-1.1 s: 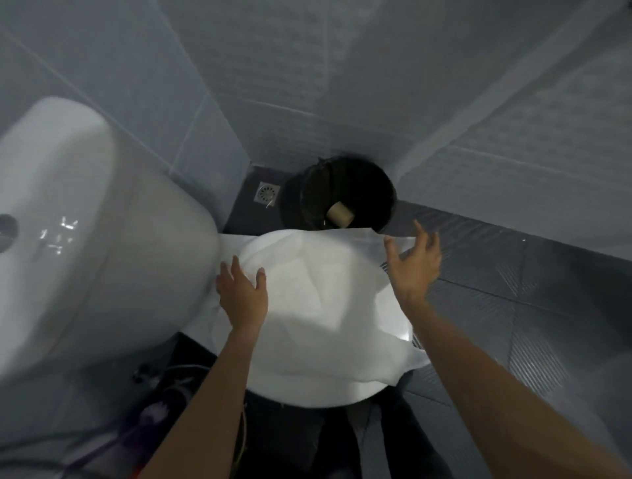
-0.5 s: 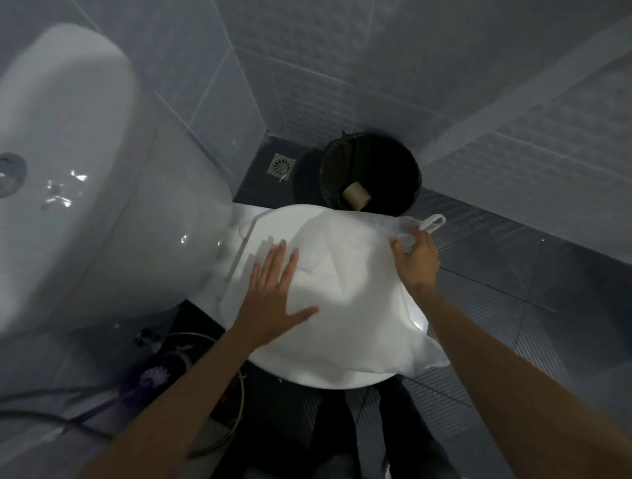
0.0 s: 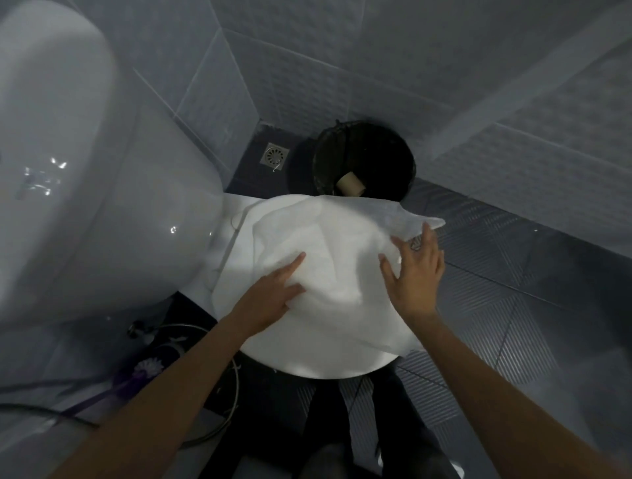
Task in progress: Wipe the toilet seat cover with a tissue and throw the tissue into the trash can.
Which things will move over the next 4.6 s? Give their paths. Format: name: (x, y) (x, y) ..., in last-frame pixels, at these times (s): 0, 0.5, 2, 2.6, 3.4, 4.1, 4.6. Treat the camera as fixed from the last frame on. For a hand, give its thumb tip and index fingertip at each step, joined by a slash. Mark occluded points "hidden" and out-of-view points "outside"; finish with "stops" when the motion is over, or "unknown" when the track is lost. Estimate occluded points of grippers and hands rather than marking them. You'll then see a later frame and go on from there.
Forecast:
thin white tissue sheet: (336, 272) (334, 250) (339, 263) (354, 233) (346, 236) (350, 227) (368, 201)
left hand: (287, 301)/(302, 291) (293, 246)/(295, 236) (320, 294)/(300, 251) (314, 226)/(326, 206) (308, 202)/(307, 187) (308, 203)/(309, 192) (307, 203)/(308, 192)
right hand: (382, 254)/(395, 240) (354, 296)/(359, 252) (357, 281)/(366, 243) (373, 220)/(368, 212) (367, 234)/(356, 216) (357, 245)/(361, 212) (347, 221)/(364, 199)

